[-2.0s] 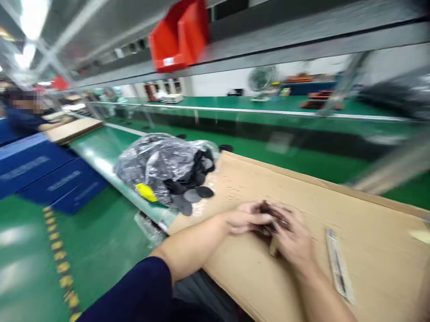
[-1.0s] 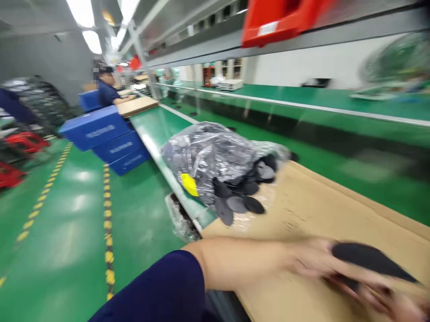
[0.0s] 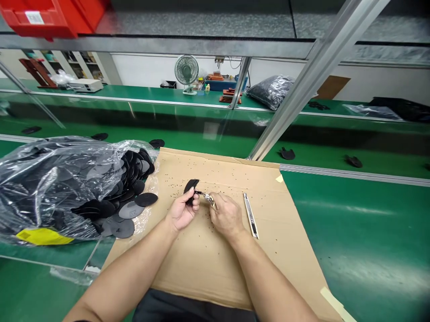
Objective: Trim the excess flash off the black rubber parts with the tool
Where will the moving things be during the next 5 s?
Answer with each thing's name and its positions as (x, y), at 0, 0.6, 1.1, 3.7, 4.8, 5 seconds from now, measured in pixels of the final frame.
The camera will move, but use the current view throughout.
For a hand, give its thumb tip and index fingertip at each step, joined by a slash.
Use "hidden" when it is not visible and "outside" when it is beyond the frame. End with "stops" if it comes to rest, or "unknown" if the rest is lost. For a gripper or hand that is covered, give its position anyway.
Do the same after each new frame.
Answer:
metal trimming nippers: (210, 199) (216, 199) (207, 204) (181, 177) (222, 197) (221, 197)
flat black oval rubber pad: (146, 199) (146, 199) (146, 199) (171, 181) (202, 194) (202, 196)
left hand: (193, 190)/(195, 192) (194, 190)/(191, 186) (193, 190)/(194, 182) (191, 179)/(194, 181) (207, 198)/(205, 188) (206, 199)/(206, 190)
right hand: (215, 205)/(208, 198) (213, 201)/(210, 199) (208, 208)/(203, 200) (172, 177)/(171, 174) (212, 196)/(212, 194) (211, 197)/(210, 197)

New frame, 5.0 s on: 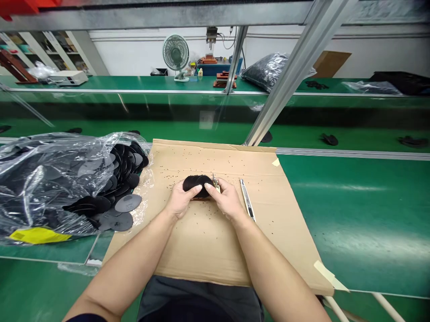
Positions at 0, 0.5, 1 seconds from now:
metal trimming nippers: (216, 184) (219, 189) (216, 193)
curved black rubber part with stem: hidden (202, 197) (201, 187)
right hand: (206, 184)/(206, 185) (205, 190)/(213, 192) (205, 191)/(202, 185)

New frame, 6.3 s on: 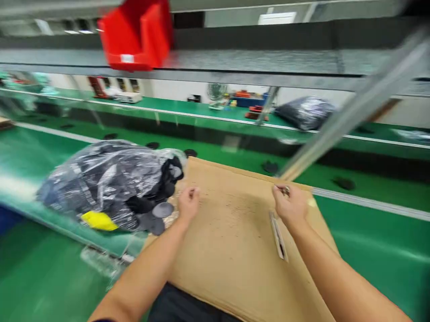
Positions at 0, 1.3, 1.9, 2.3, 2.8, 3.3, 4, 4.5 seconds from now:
metal trimming nippers: (285, 191) hidden (251, 220) (243, 216) (236, 215) stops
left hand: (198, 188)/(198, 190) (203, 184)/(217, 196) (215, 199)/(208, 195) (215, 198)/(213, 197) (221, 204)/(216, 201) stops

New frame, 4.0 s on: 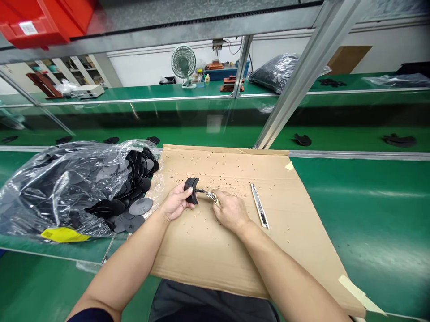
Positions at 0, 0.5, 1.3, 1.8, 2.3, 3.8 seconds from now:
metal trimming nippers: (214, 198) (215, 197) (214, 197) (225, 195) (207, 205) (199, 208)
curved black rubber part with stem: (191, 190) (192, 189) (192, 188) (195, 188) (187, 190) (189, 199)
left hand: (194, 189)/(192, 188) (195, 188)/(193, 186) (195, 187)/(193, 184) (198, 190)/(194, 183) (188, 182)/(187, 179) (193, 184)/(196, 187)
right hand: (217, 203)/(211, 193) (216, 200)/(211, 197) (218, 203)/(213, 196) (215, 194)/(215, 189) (202, 206)/(199, 200) (202, 214)/(201, 211)

